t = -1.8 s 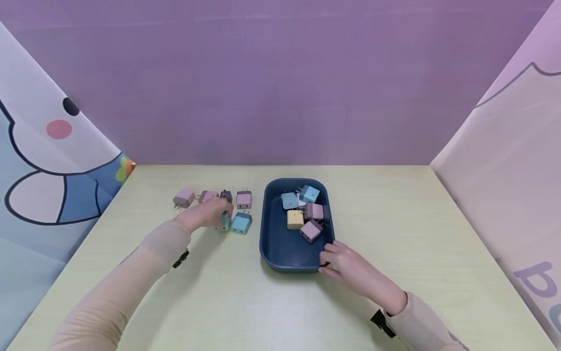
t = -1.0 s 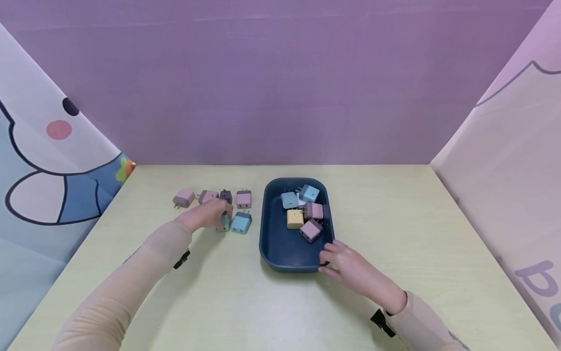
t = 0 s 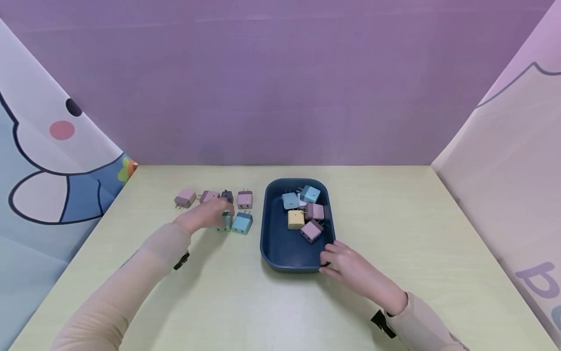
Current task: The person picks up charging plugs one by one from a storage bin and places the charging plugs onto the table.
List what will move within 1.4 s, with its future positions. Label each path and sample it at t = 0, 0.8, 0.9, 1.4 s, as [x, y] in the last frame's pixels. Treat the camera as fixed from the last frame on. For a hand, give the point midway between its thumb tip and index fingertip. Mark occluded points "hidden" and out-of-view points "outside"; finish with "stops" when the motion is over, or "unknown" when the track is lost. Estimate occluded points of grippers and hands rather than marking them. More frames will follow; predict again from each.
left hand: [227, 222] [242, 213] [246, 212] unknown

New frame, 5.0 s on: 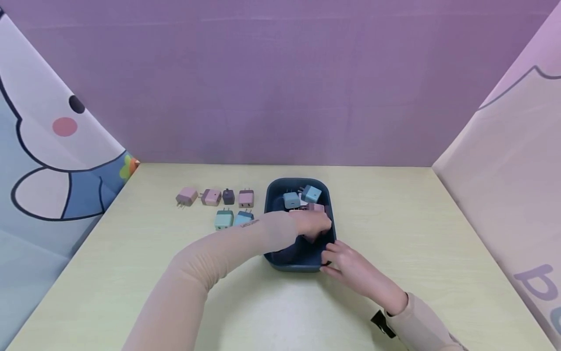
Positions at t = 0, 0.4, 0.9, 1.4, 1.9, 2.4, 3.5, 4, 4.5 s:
pink charging plug: [311, 236] [311, 237] [310, 237] [307, 233] [303, 229] [298, 228] [266, 217] [248, 220] [230, 219]
left hand: [316, 238] [317, 239] [315, 238] [313, 234] [311, 229] [305, 227] [267, 220] [245, 222] [229, 222]

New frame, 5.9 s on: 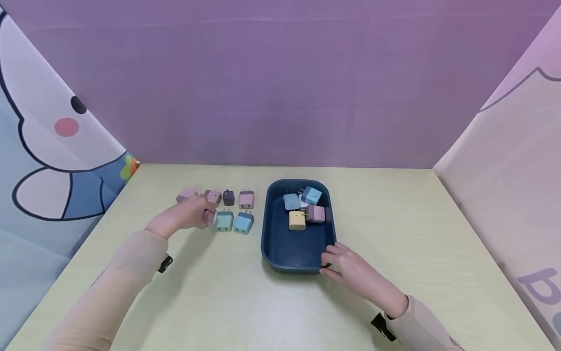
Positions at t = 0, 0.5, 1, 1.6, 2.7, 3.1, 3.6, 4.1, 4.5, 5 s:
left hand: [207, 220] [207, 220] [209, 223] [208, 224] [208, 226] [213, 219] [220, 212] [233, 208] [244, 204] [258, 200]

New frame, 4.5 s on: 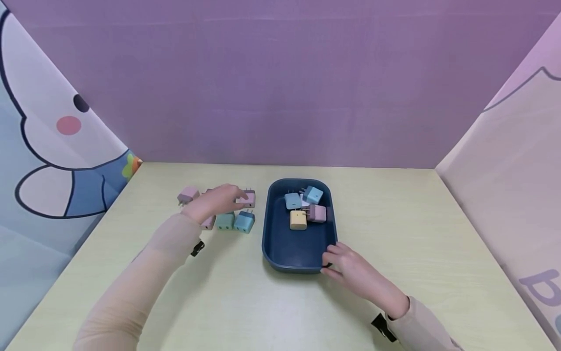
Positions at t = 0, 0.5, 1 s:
left hand: [245, 203] [259, 199] [270, 197]

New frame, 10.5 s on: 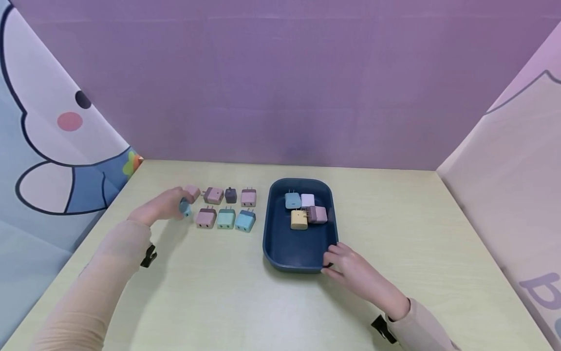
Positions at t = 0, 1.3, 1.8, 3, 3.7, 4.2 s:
left hand: [185, 209] [184, 217] [185, 217] [202, 206] [232, 202] unknown

